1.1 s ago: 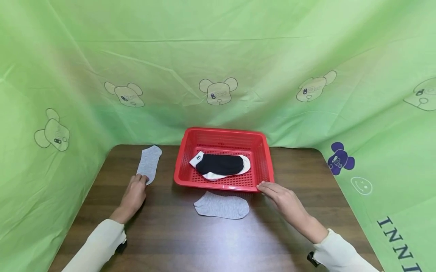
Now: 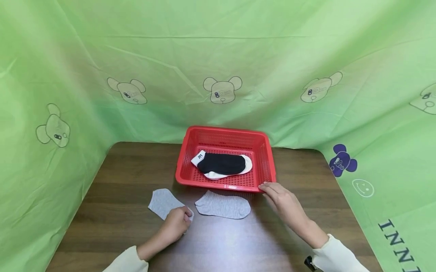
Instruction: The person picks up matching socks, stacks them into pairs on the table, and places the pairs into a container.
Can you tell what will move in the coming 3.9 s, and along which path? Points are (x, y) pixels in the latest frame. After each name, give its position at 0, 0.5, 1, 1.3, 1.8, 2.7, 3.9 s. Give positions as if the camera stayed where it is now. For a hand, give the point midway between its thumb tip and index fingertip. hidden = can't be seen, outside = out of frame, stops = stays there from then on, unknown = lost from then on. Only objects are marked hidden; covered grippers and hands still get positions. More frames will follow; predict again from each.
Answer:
light gray ankle sock: (168, 205) (179, 214) (177, 215) (177, 217) (187, 218) (223, 232) (222, 231)
left hand: (192, 220) (172, 197) (164, 204) (161, 206) (176, 204) (206, 223) (207, 241)
right hand: (264, 191) (216, 221) (196, 223) (199, 221) (211, 224) (250, 229) (245, 244)

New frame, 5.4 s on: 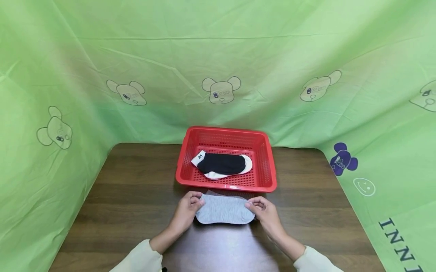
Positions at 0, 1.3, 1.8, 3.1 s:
light gray ankle sock: (225, 210) (225, 205) (224, 207) (226, 155)
light gray ankle sock: (219, 195) (219, 195) (224, 210) (228, 161)
left hand: (208, 201) (205, 198) (205, 207) (207, 153)
right hand: (251, 205) (251, 203) (249, 211) (256, 154)

